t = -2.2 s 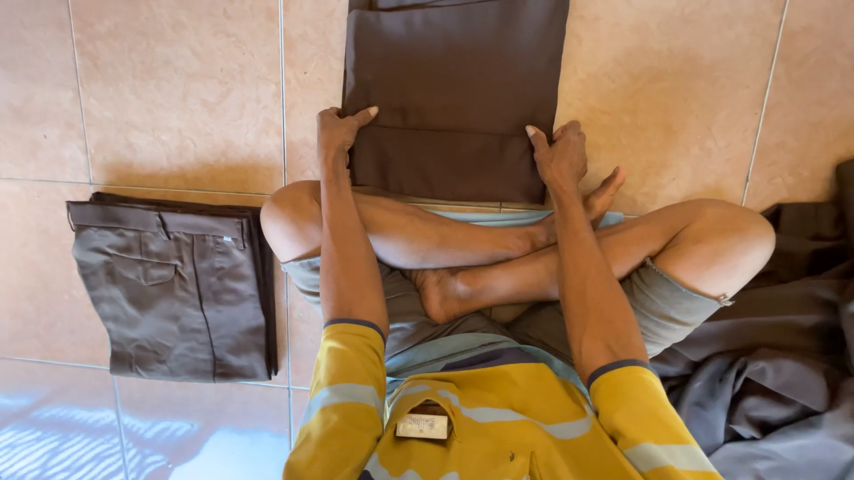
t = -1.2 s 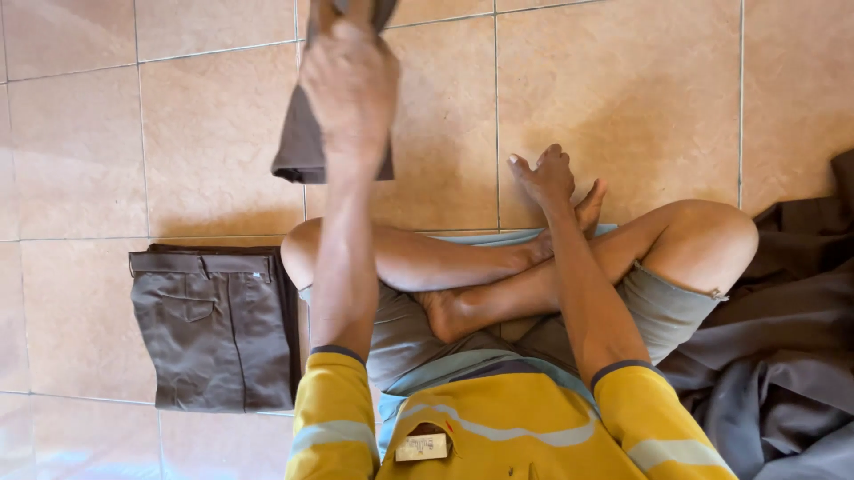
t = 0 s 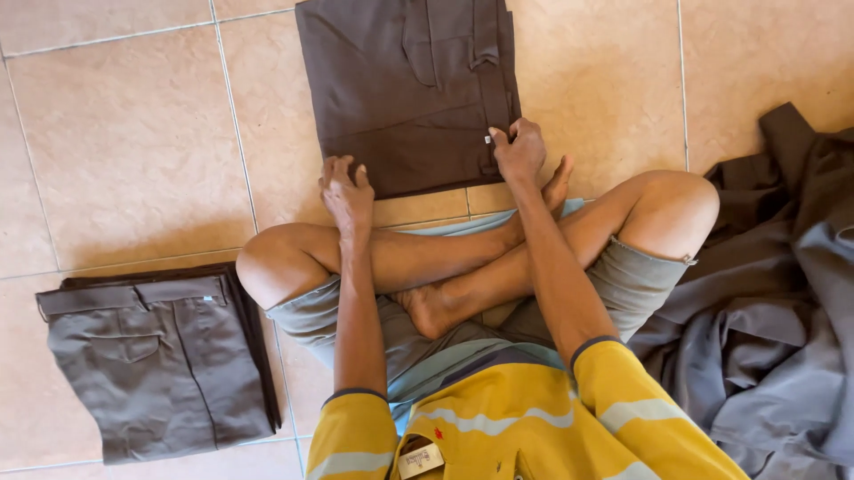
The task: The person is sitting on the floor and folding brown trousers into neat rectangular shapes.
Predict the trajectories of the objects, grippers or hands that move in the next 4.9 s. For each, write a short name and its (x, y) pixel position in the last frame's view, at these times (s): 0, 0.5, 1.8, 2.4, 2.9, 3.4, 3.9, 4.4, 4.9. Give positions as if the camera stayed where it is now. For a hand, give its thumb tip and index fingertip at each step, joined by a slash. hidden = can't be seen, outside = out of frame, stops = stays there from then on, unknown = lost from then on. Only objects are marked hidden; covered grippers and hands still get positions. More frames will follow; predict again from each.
brown trousers: (411, 87) (416, 91) (433, 87) (433, 89) (426, 89) (414, 111) (426, 95) (422, 92) (417, 85)
left hand: (365, 173)/(357, 163) (362, 178)/(344, 175) (358, 126)/(327, 105) (356, 133)/(319, 118) (378, 162)/(346, 148) (406, 164)/(347, 146) (400, 140)/(344, 103) (398, 135)/(341, 100) (405, 125)/(354, 92)
right hand: (495, 130)/(514, 134) (504, 147)/(502, 112) (420, 195)/(441, 154) (419, 192)/(438, 152) (409, 204)/(423, 171) (496, 126)/(528, 114) (513, 106)/(537, 114) (506, 107)/(530, 116) (480, 110)/(516, 78)

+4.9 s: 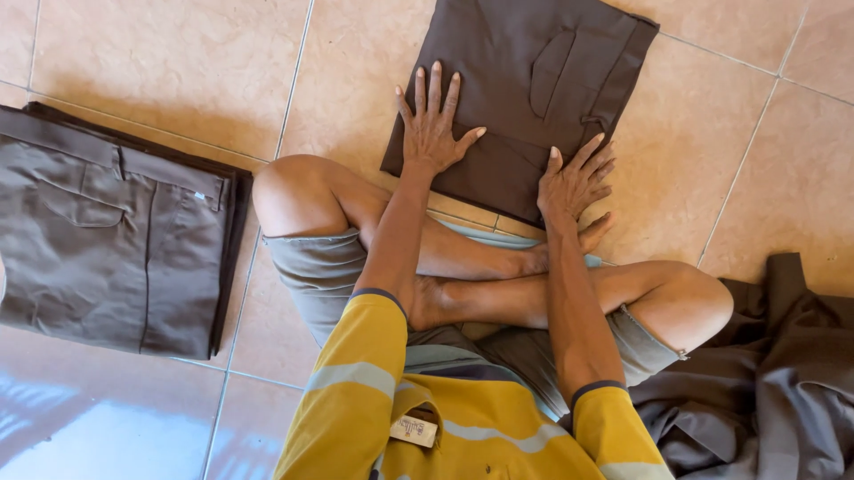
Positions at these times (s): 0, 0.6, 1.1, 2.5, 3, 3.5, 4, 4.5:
brown trousers: (520, 100) (528, 98) (524, 97) (17, 241) (92, 264) (94, 259) (126, 222) (126, 222)
left hand: (483, 128)/(456, 74) (435, 92)/(392, 63) (441, 102)/(408, 87) outside (117, 337)/(115, 350) (127, 338)/(116, 356) (147, 244)/(64, 264) (529, 146)/(524, 78)
right hand: (556, 150)/(601, 138) (590, 150)/(624, 157) (576, 145)/(593, 161) (50, 140)/(55, 103) (172, 197)/(147, 162) (191, 197)/(169, 162) (316, 111)/(342, 51) (656, 194)/(730, 186)

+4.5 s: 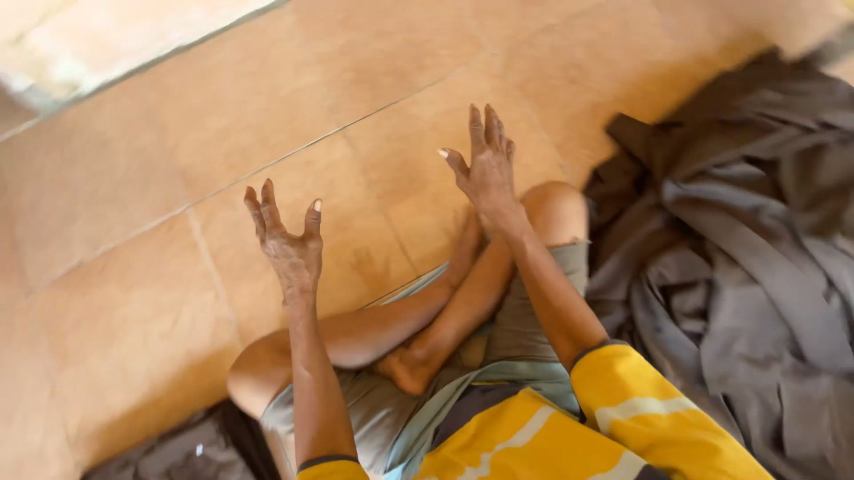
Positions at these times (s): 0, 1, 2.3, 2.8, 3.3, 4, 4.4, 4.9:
brown trousers: hidden (836, 166) (811, 209) (702, 203) (715, 239) (386, 241) (359, 251) (348, 263)
left hand: (320, 205)/(269, 181) (783, 240)/(783, 207) (672, 270)/(694, 242) (622, 234)/(618, 205) (665, 260)/(649, 232) (320, 303)/(297, 301) (394, 281)/(340, 265) (323, 308)/(324, 298)
right hand: (443, 153)/(474, 108) (753, 252)/(853, 248) (820, 232)/outside (715, 230)/(727, 223) (630, 304)/(631, 300) (454, 363)/(435, 323) (518, 336)/(510, 323) (377, 341)/(366, 329)

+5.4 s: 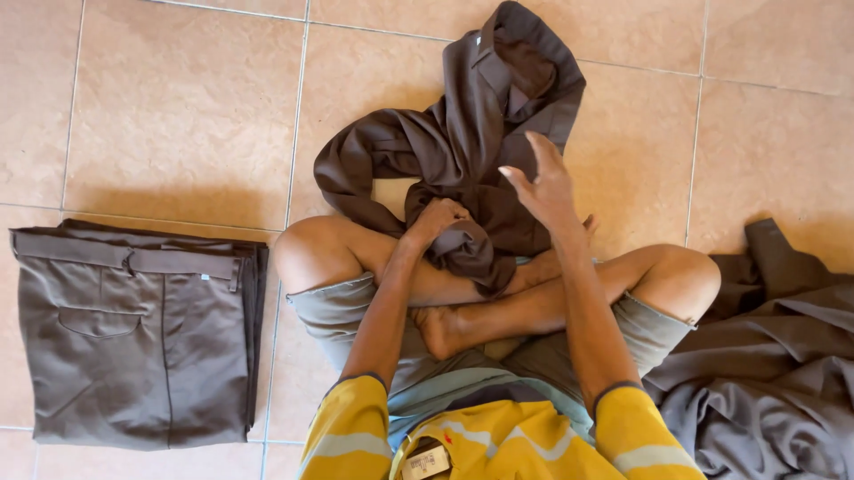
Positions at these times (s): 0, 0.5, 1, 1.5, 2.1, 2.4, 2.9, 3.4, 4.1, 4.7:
brown trousers: (460, 160) (459, 173) (459, 174) (498, 165) (501, 169) (497, 169) (442, 170) (440, 156) (481, 152) (501, 143)
left hand: (475, 217)/(469, 225) (457, 142)/(440, 123) (490, 210)/(469, 171) (510, 189)/(483, 133) (556, 218)/(566, 164) (559, 208)/(568, 174) (373, 151)/(366, 152) (337, 131)/(326, 133) (518, 166)/(516, 173) (541, 149)/(555, 131)
right hand: (500, 176)/(523, 142) (468, 243)/(469, 219) (497, 166)/(542, 138) (543, 200)/(552, 201) (554, 209)/(557, 197) (563, 201)/(553, 186) (569, 188)/(578, 170) (520, 220)/(544, 187) (534, 209)/(540, 159) (559, 184)/(576, 174)

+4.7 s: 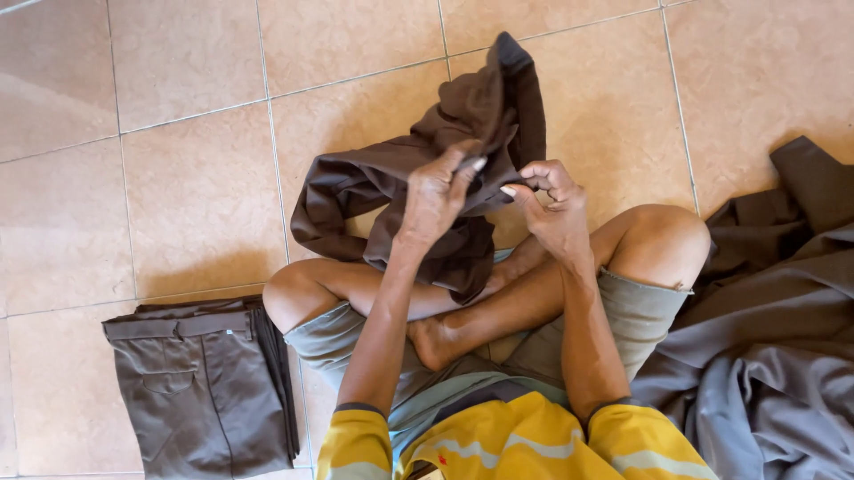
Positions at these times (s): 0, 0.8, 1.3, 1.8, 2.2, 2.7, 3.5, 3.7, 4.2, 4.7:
brown trousers: (434, 167) (439, 179) (336, 176) (364, 169) (377, 154) (395, 153) (441, 147) (447, 148) stops
left hand: (472, 162)/(478, 142) (453, 175)/(450, 157) (230, 203)/(211, 204) (216, 202)/(219, 210) (223, 216)/(216, 221) (213, 229)/(207, 242) (210, 229)/(206, 242) (211, 230)/(211, 239) (215, 232)/(214, 244) (216, 230)/(214, 248)
right hand: (508, 188)/(521, 174) (492, 193)/(511, 161) (411, 240)/(416, 195) (530, 172)/(551, 126) (511, 208)/(505, 187) (546, 178)/(552, 164) (513, 161)/(493, 150) (505, 163)/(496, 157) (506, 170)/(505, 164) (506, 174)/(503, 160)

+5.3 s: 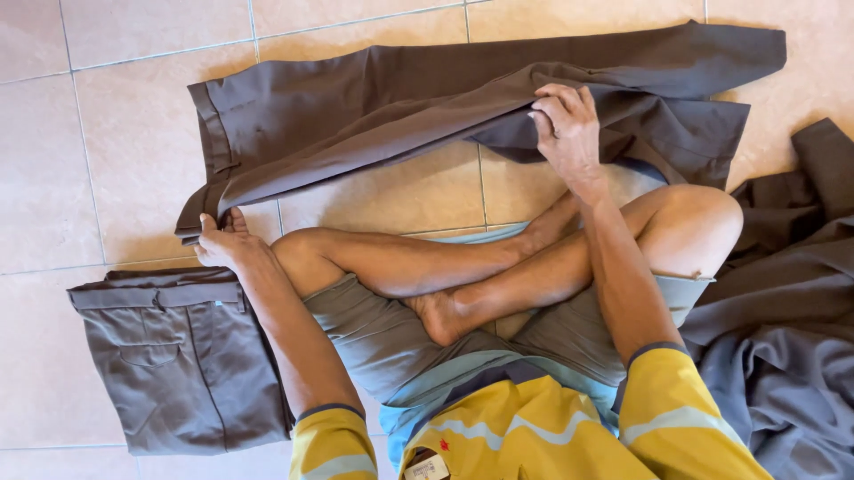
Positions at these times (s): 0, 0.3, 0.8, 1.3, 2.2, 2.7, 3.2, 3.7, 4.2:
brown trousers: (460, 109) (455, 106) (440, 129) (420, 127) (396, 140) (392, 136) (395, 143) (390, 154) (384, 105)
left hand: (202, 218)/(202, 225) (206, 221)/(204, 230) (484, 177)/(450, 130) (351, 124)/(366, 96) (316, 189)/(310, 180) (315, 189)/(308, 181) (316, 189)/(307, 179) (310, 169)/(313, 166) (277, 190)/(275, 171)
right hand: (535, 114)/(533, 111) (555, 110)/(546, 107) (517, 131)/(510, 130) (526, 118)/(525, 117) (554, 96)/(549, 72) (548, 111)/(548, 99) (609, 107)/(601, 98) (638, 71)/(625, 68) (626, 111)/(617, 122)

